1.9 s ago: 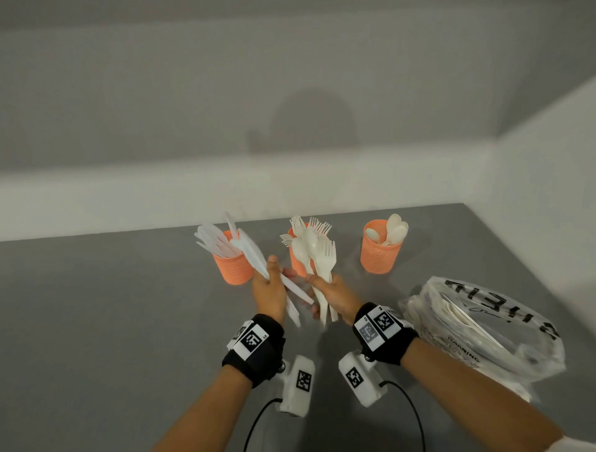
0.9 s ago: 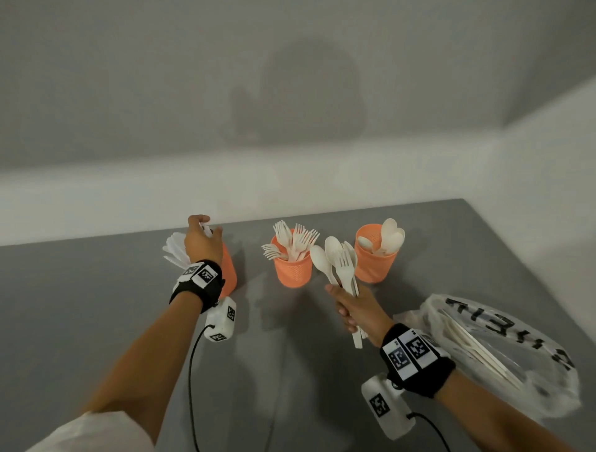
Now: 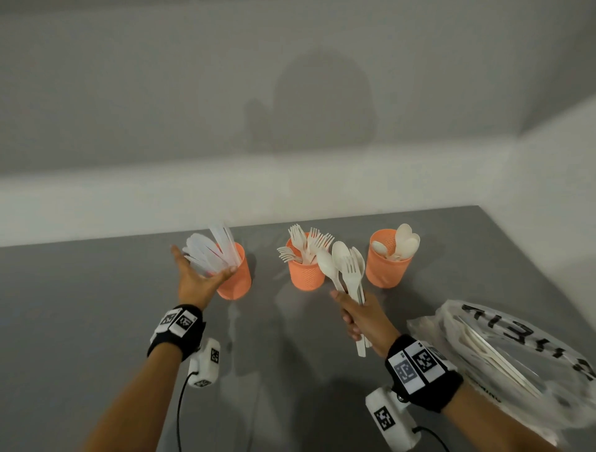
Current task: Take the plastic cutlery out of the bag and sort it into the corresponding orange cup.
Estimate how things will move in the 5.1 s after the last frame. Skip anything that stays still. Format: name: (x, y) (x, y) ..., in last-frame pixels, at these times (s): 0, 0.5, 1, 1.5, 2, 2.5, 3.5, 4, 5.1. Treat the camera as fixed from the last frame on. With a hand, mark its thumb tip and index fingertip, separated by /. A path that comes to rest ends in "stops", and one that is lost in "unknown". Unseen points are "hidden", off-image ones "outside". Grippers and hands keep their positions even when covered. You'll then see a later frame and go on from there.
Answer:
first bunch of white plastic knives: (216, 251) (226, 235) (227, 237) (227, 249) stops
first bunch of white plastic spoons and forks: (351, 289) (373, 285) (364, 285) (362, 286) (353, 291) (346, 307) (347, 290) (364, 303) (396, 284)
first bunch of white plastic forks: hidden hidden hidden hidden hidden (349, 302) (326, 302) (321, 316) (315, 240)
left hand: (234, 268)/(175, 247) (243, 237)/(214, 228) (241, 243)/(217, 237) (251, 264)/(205, 243) (289, 264)/(289, 255) (348, 297)/(338, 298) (353, 280)/(347, 278) (316, 282)/(328, 276) (310, 232)/(300, 200)
right hand: (333, 291)/(342, 305) (355, 286)/(359, 296) (346, 286)/(351, 298) (342, 287)/(349, 298) (334, 291)/(340, 301) (325, 320)/(318, 310) (351, 305)/(356, 289) (349, 308)/(357, 301) (392, 283)/(384, 281)

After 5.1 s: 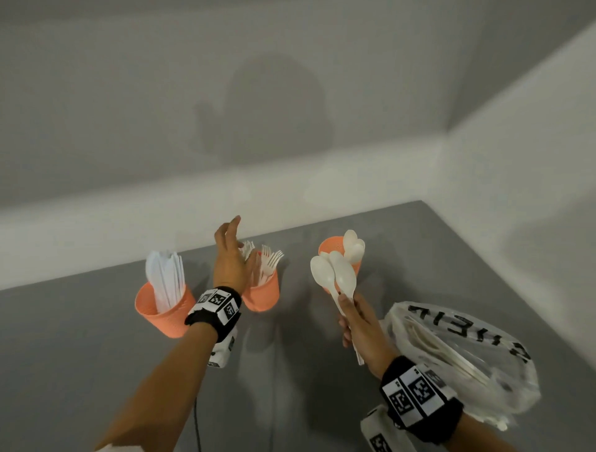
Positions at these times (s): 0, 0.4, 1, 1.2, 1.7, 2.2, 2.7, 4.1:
first bunch of white plastic spoons and forks: (342, 295) (333, 296) (330, 296) (309, 303) (298, 326) (304, 341) (338, 300) (351, 259)
clear plastic bag with black lettering: (461, 360) (461, 360) (461, 360) (461, 360) (461, 360) (461, 360) (461, 360) (458, 373)
left hand: (255, 250)/(239, 218) (259, 242)/(249, 226) (276, 251)/(278, 242) (285, 277)/(282, 278) (258, 292)/(253, 296) (294, 304)/(282, 291) (276, 345)/(273, 343) (403, 331)/(409, 327)
right hand: (338, 295)/(331, 294) (328, 295)/(322, 295) (315, 291)/(313, 300) (299, 297)/(292, 308) (296, 309)/(292, 334) (283, 338)/(276, 338) (332, 285)/(323, 274) (432, 300)/(424, 304)

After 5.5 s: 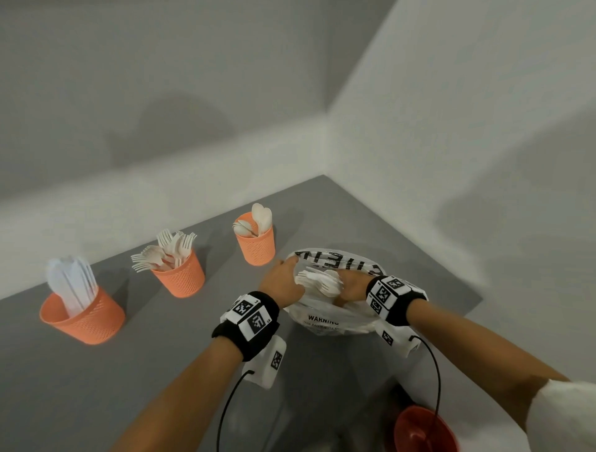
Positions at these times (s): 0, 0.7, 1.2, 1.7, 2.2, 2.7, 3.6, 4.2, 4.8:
clear plastic bag with black lettering: (335, 295) (339, 293) (337, 296) (327, 307) stops
second bunch of mixed white plastic cutlery: (326, 283) (333, 276) (337, 264) (266, 209) (144, 302) (120, 332) (130, 338) (138, 329) (148, 325)
second bunch of white plastic knives: hidden hidden hidden hidden hidden hidden hidden (113, 323) (75, 316)
left hand: (299, 286)/(296, 255) (303, 285)/(303, 255) (308, 279)/(302, 257) (231, 266)/(255, 273) (138, 319)/(176, 325) (116, 353)/(128, 341) (102, 309)/(117, 308) (95, 307)/(98, 314) (107, 288)/(108, 292)
right hand: (334, 307)/(326, 287) (344, 299)/(334, 282) (328, 281)/(330, 276) (248, 218)/(249, 206) (126, 328)/(131, 308) (116, 348)/(116, 342) (118, 355)/(125, 355) (126, 340)/(131, 342) (141, 346)/(147, 342)

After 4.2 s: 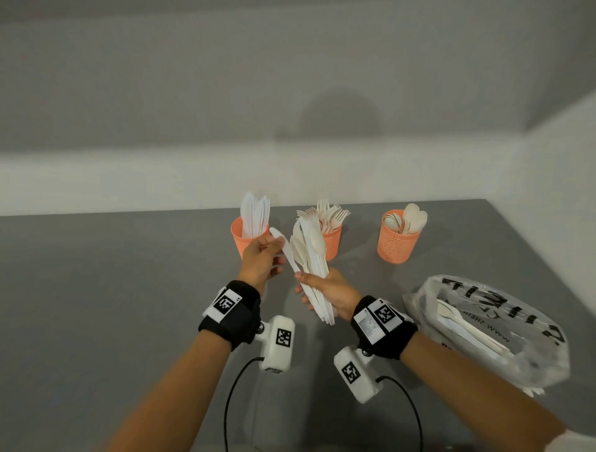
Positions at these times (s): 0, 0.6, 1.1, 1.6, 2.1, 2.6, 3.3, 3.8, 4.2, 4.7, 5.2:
second bunch of mixed white plastic cutlery: (313, 267) (318, 268) (332, 264) (329, 259) (328, 253) (336, 260) (327, 258) (328, 258) (342, 252) (329, 249) (331, 254)
second bunch of white plastic knives: (290, 254) (272, 238) (275, 236) (293, 270) (282, 223) (288, 221) (293, 247) (293, 247) (266, 256) (270, 246) (283, 250)
left hand: (282, 238)/(282, 244) (296, 227)/(295, 230) (284, 224)/(287, 232) (305, 246)/(309, 257) (305, 218)/(306, 217) (303, 218)/(307, 224) (307, 242)/(309, 246) (304, 242)/(300, 247) (270, 235)/(277, 236) (295, 226)/(291, 230) (313, 228)/(310, 237)
right hand: (295, 272)/(296, 274) (300, 282)/(306, 281) (311, 260)/(317, 273) (308, 257)/(309, 262) (320, 267)/(323, 259) (319, 264)/(321, 264) (317, 253)/(308, 260) (321, 250)/(310, 262) (339, 238)/(324, 240) (321, 242)/(308, 252) (319, 252)/(321, 265)

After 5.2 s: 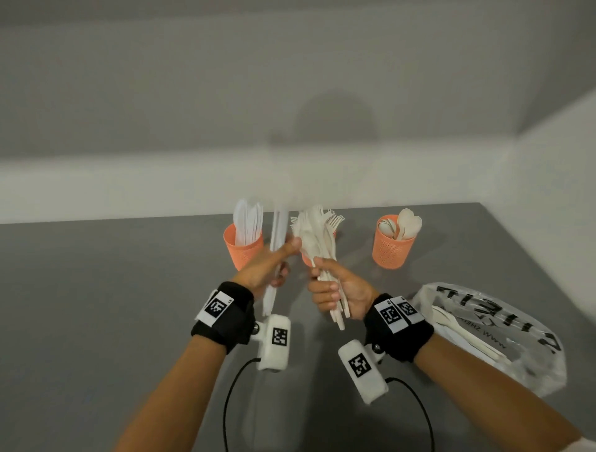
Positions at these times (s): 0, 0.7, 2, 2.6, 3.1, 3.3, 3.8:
second bunch of mixed white plastic cutlery: (324, 264) (335, 262) (341, 268) (346, 263) (357, 261) (360, 257) (368, 256)
second bunch of white plastic knives: (276, 259) (290, 256) (290, 224) (303, 235) (230, 240) (211, 200) (254, 219)
left hand: (306, 236)/(303, 245) (312, 226)/(311, 242) (297, 217)/(295, 222) (315, 230)/(318, 234) (238, 215)/(240, 236) (208, 176)/(219, 200) (243, 208)/(246, 203)
right hand: (312, 262)/(314, 275) (325, 271)/(322, 268) (328, 256)/(320, 264) (329, 250)/(322, 257) (342, 252)/(339, 254) (345, 245)/(340, 250) (351, 244)/(349, 250)

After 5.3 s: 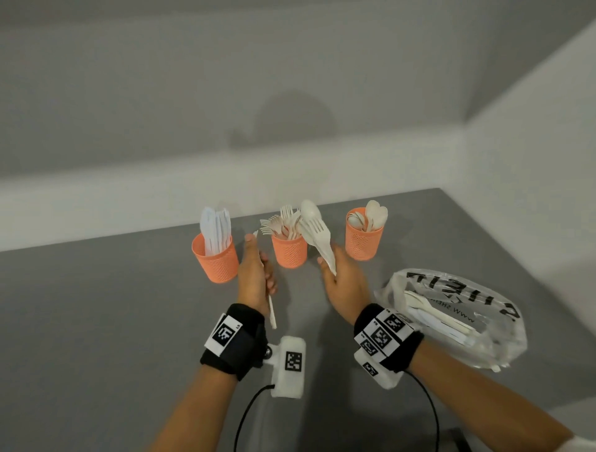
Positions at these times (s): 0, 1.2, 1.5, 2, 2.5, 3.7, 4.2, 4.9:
second bunch of mixed white plastic cutlery: (322, 245) (310, 243) (321, 265) (312, 275) (314, 272) (335, 252) (377, 197) (375, 177)
second bunch of white plastic forks: (265, 281) (274, 243) (236, 250) (252, 252) (253, 243) (309, 231) (299, 231) (359, 213)
left hand: (254, 236)/(264, 261) (279, 226)/(294, 233) (216, 222)/(239, 223) (272, 220)/(272, 234) (264, 233)/(275, 237) (335, 222)/(328, 221) (321, 226)/(322, 233) (379, 211)/(371, 208)
right hand: (322, 259)/(320, 244) (319, 269)/(317, 239) (317, 260)/(312, 268) (296, 255)/(289, 279) (293, 263)/(285, 266) (310, 238)/(311, 231) (356, 182)/(373, 187) (354, 170)/(361, 170)

